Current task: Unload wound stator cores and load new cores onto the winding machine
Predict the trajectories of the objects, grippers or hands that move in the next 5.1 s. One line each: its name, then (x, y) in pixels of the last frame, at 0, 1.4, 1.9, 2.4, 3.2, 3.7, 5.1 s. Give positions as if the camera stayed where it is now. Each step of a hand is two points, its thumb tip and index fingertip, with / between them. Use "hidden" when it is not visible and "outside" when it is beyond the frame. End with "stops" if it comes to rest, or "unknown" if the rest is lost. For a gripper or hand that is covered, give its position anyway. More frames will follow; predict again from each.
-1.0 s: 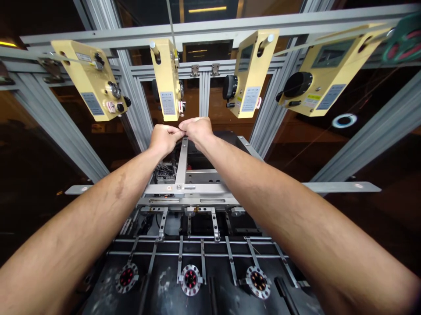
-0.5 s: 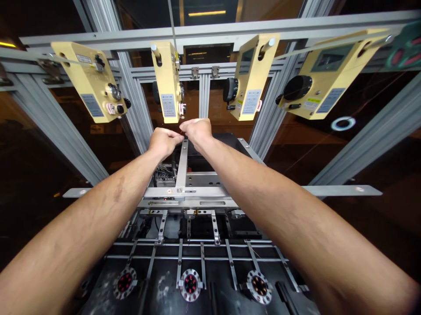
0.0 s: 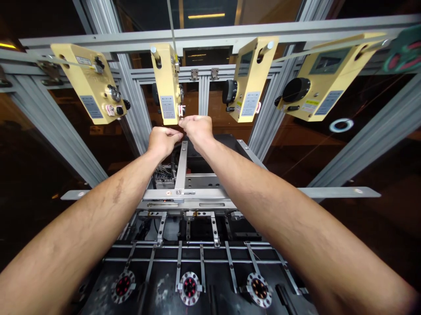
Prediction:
right hand: (180, 121)/(180, 124) (180, 124)/(181, 122) (181, 122)/(182, 115) (179, 120)/(181, 115) (182, 118)/(178, 118) (180, 116)/(178, 119) unknown

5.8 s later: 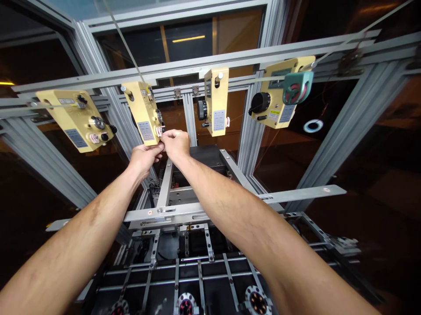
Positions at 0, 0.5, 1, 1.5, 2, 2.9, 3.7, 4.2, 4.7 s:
thin red copper wire: hidden (162, 99) (162, 102) (173, 106) hidden hidden hidden hidden hidden
left hand: (167, 147)/(163, 145) (168, 150)/(162, 147) (169, 147)/(165, 147) (167, 148)/(164, 146) (163, 144)/(153, 132) stops
right hand: (163, 136)/(160, 137) (175, 92)/(173, 96) unknown

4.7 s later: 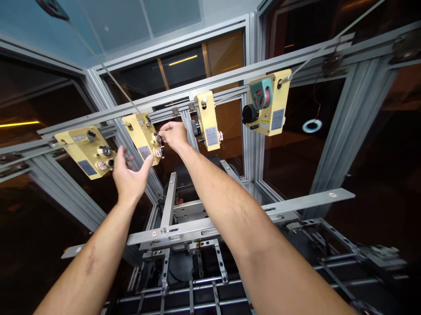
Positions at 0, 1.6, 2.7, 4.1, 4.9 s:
right hand: (159, 133)/(159, 133) (162, 142)/(158, 139) (159, 140)/(159, 141) (159, 144)/(155, 140) (167, 165)/(159, 159)

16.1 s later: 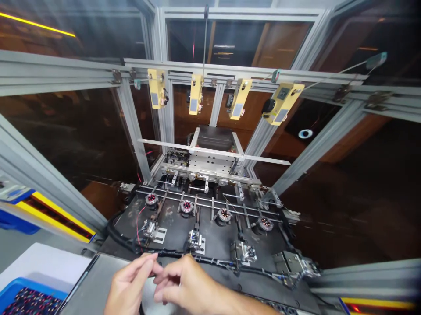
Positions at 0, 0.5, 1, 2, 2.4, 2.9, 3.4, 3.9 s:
thin red copper wire: (138, 223) (175, 213) (169, 190) (182, 143) (183, 142) (184, 142) (181, 172) (186, 194)
left hand: (150, 263)/(154, 262) (172, 243)/(179, 243) (177, 240)/(182, 253) (187, 172)/(188, 169) (183, 157)/(185, 156) (189, 151)/(189, 153) (184, 196)/(186, 198) (185, 196)/(187, 198)
right hand: (150, 302)/(154, 297) (163, 261)/(166, 259) (172, 227)/(172, 232) (184, 142)/(186, 144) (183, 142)/(185, 144) (186, 146)/(187, 150) (190, 181)/(197, 184) (184, 192)/(187, 195)

